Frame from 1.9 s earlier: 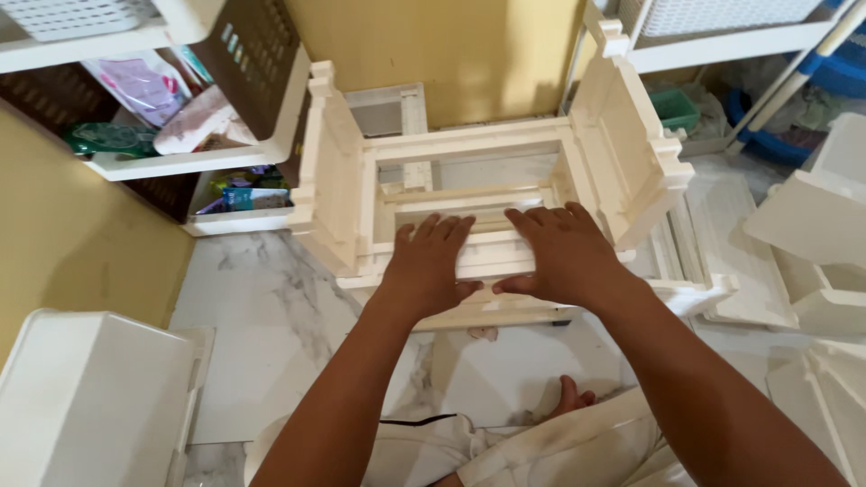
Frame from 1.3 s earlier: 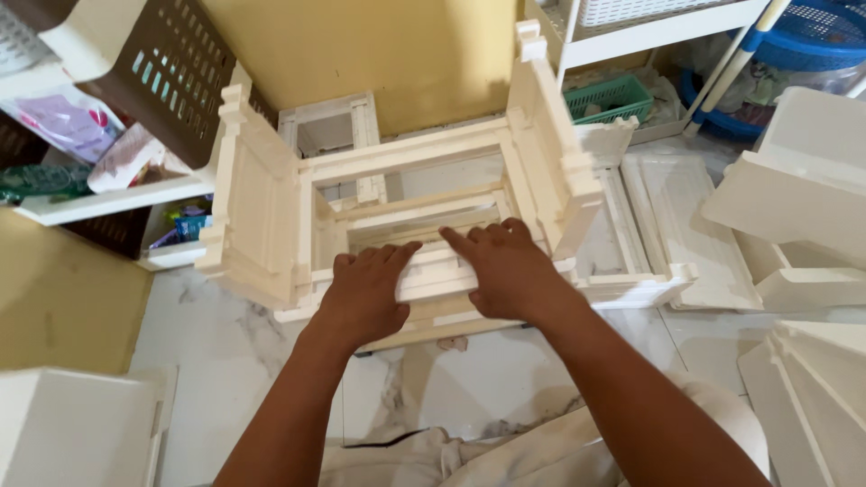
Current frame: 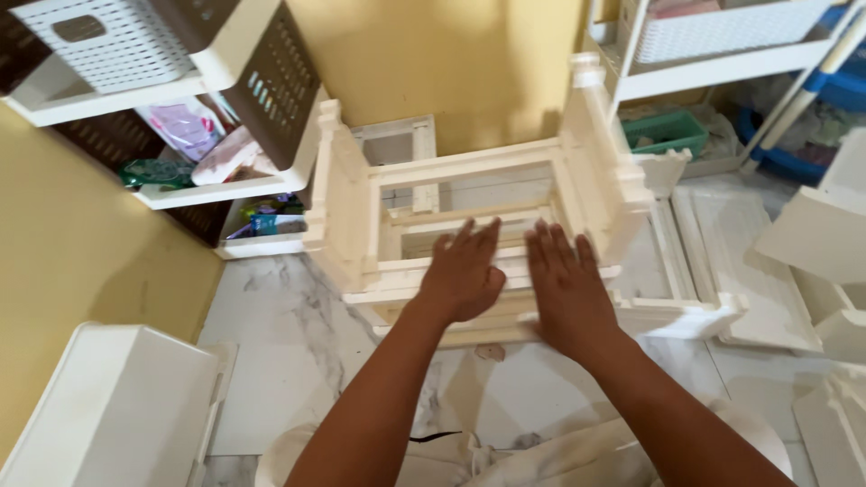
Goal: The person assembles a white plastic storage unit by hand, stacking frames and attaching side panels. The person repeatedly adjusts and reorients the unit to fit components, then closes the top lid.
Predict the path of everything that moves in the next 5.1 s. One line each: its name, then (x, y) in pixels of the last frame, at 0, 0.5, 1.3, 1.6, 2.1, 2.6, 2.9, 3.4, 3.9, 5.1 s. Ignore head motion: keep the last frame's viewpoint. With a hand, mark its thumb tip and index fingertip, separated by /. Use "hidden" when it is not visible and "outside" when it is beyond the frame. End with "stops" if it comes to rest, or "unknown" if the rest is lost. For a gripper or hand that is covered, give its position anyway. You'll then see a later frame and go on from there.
white plastic stacked storage unit on casters: (474, 221) (478, 227) (481, 226) (477, 221) (474, 228) (475, 230) (468, 234) (464, 242) (448, 242) (507, 198)
left hand: (495, 271)/(494, 221) (342, 236)/(312, 182) (331, 245)/(319, 195) (329, 243)/(316, 197) (328, 244)/(314, 197) (344, 247)/(325, 205) (348, 249)/(332, 207) (367, 279)/(347, 232) (345, 252)/(330, 217) (474, 253)/(460, 241)
right hand: (512, 310)/(530, 223) (503, 317)/(512, 248) (517, 307)/(550, 230) (559, 269)/(533, 226) (567, 267)/(524, 226) (377, 318)/(389, 222) (365, 333)/(365, 252) (368, 318)/(385, 267) (456, 359)/(462, 294) (490, 219)/(514, 203)

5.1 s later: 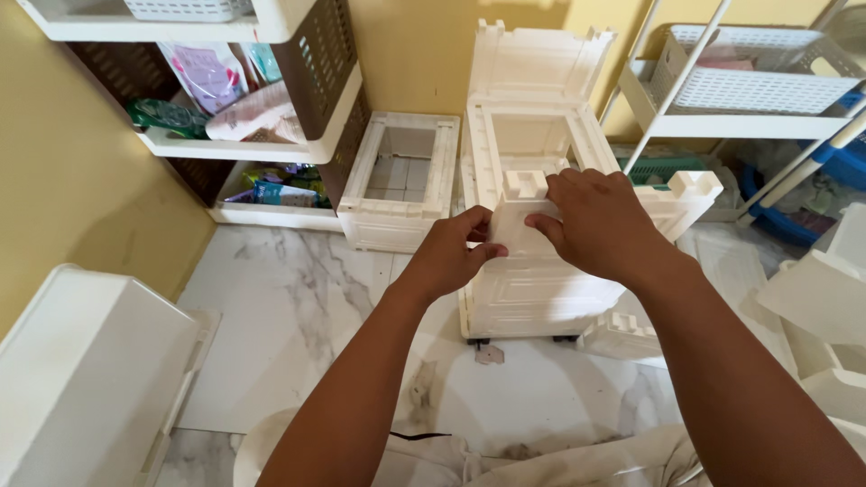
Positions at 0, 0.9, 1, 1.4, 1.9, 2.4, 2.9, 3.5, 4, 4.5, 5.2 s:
white plastic stacked storage unit on casters: (541, 203) (546, 204) (548, 201) (552, 202) (544, 205) (570, 229) (604, 271) (508, 230) (543, 228) (539, 236) (531, 232)
left hand: (505, 254)/(490, 240) (507, 255)/(496, 236) (506, 255)/(495, 236) (505, 254)/(497, 234) (502, 255)/(493, 232) (533, 294)/(523, 243) (449, 246)/(415, 200) (418, 275)/(394, 250) (409, 227)/(374, 177) (452, 201)/(450, 170) (447, 216)/(446, 183)
right hand: (532, 221)/(557, 208) (648, 152)/(717, 66) (663, 160)/(754, 72) (748, 160)/(796, 102) (550, 276)/(557, 186) (625, 221)/(651, 202) (819, 301)/(851, 281) (683, 169)/(712, 102) (481, 266)/(474, 227) (468, 277)/(474, 203) (468, 294)/(454, 222)

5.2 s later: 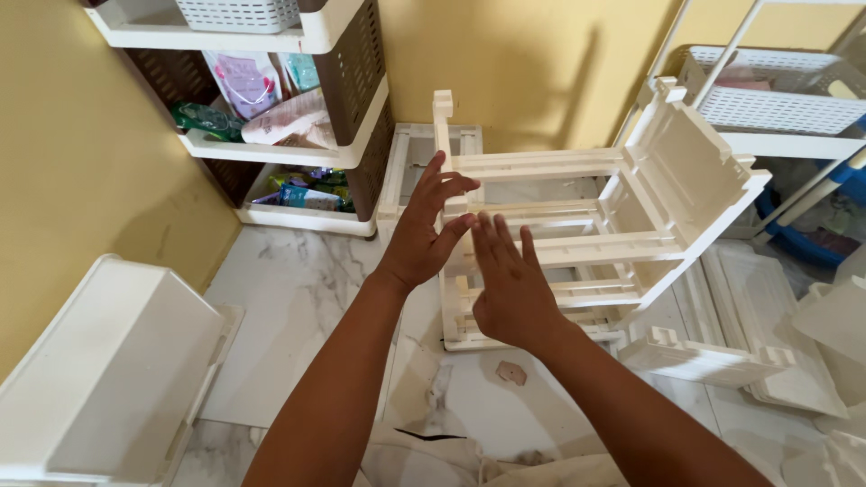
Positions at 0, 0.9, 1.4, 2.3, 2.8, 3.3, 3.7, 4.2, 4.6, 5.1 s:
white plastic stacked storage unit on casters: (555, 237) (553, 240) (558, 241) (553, 252) (545, 250) (528, 234) (520, 244) (553, 210) (556, 211) (562, 213)
left hand: (474, 217)/(476, 187) (478, 216)/(479, 189) (458, 220)/(470, 189) (437, 218)/(431, 156) (405, 186)/(434, 168) (432, 239)/(440, 216) (423, 203)/(423, 160) (492, 213)/(490, 162) (499, 203)/(493, 188) (482, 271)/(481, 236)
right hand: (490, 296)/(479, 225) (625, 279)/(629, 209) (702, 230)/(738, 173) (717, 202)/(713, 208) (710, 213)/(767, 188) (501, 315)/(511, 256) (508, 309)/(534, 282) (633, 241)/(628, 229) (633, 240)/(627, 227) (660, 245)/(656, 226)

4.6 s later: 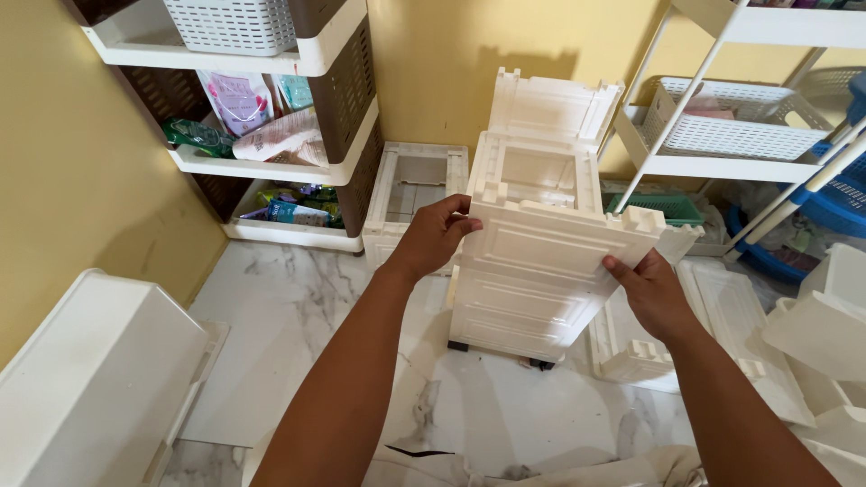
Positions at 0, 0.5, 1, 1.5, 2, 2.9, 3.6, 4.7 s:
white plastic stacked storage unit on casters: (534, 230) (542, 232) (562, 238) (564, 235) (559, 232) (572, 273) (538, 302) (498, 262)
left hand: (481, 222)/(475, 208) (467, 288)/(466, 254) (469, 315)/(463, 286) (492, 321)/(492, 296) (496, 252)/(497, 238) (493, 206)/(470, 179) (455, 258)/(462, 240) (410, 326)/(389, 215)
right hand: (607, 257)/(601, 246) (632, 262)/(628, 244) (674, 263)/(668, 251) (672, 267)/(668, 253) (645, 285)/(644, 267) (768, 336)/(738, 303) (764, 220)/(737, 210) (415, 334)/(433, 278)

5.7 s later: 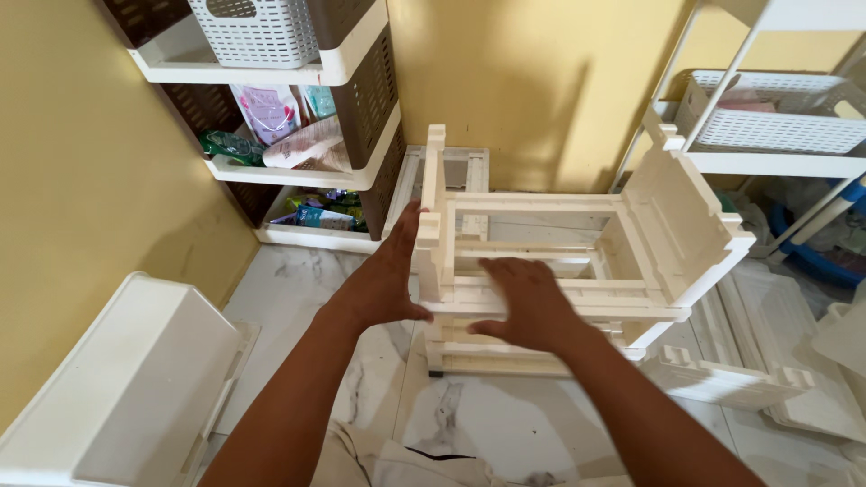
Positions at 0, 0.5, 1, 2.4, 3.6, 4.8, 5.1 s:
white plastic stacked storage unit on casters: (544, 268) (537, 265) (549, 296) (570, 327) (489, 260) (497, 260) (499, 267)
small pinkish paper scrap: hidden hidden hidden hidden (558, 383) (558, 383) (573, 398)
left hand: (433, 323)/(421, 203) (434, 316)/(423, 197) (426, 306)/(411, 196) (492, 308)/(461, 263) (395, 285)/(354, 233) (400, 271)/(387, 254) (402, 275)/(388, 254)
right hand: (472, 330)/(482, 258) (507, 318)/(524, 272) (549, 375)/(541, 308) (765, 377)/(738, 356) (628, 257)/(658, 224) (558, 431)/(561, 392) (565, 448)/(560, 408)

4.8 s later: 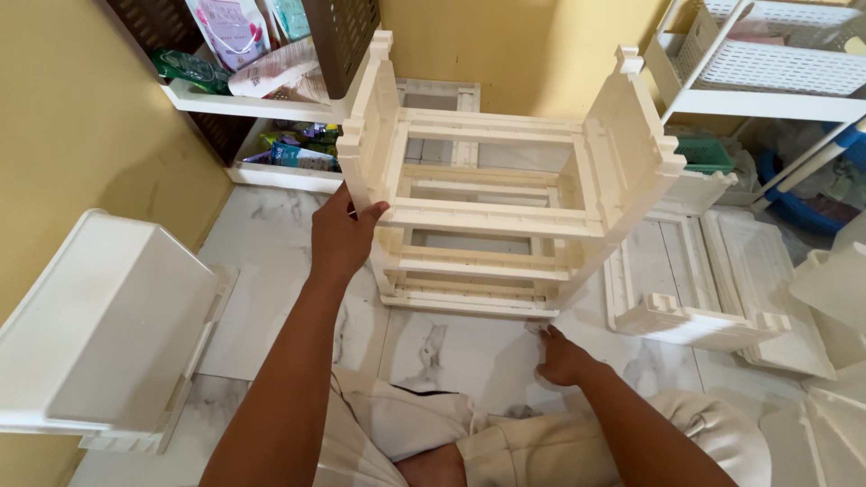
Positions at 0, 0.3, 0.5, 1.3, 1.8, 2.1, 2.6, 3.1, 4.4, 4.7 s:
white plastic stacked storage unit on casters: (487, 200) (490, 207) (491, 205) (566, 219) (566, 219) (566, 219) (566, 219) (541, 225) (468, 236) (487, 218)
white plastic frame tier with two side panels: (436, 108) (436, 108) (436, 108) (436, 108) (399, 9) outside outside outside outside outside
small pinkish paper scrap: (537, 329) (558, 337) hidden hidden hidden hidden hidden hidden hidden hidden
left hand: (384, 207)/(371, 189) (386, 211)/(372, 189) (389, 209)/(374, 184) (404, 199)/(398, 169) (403, 184)/(411, 165) (403, 157)/(417, 141) (412, 7)/outside (500, 0)/outside (352, 174)/(332, 124) (376, 170)/(386, 138)
right hand: (540, 369)/(544, 333) (546, 384)/(543, 348) (577, 388)/(581, 363) (471, 327)/(465, 310) unknown

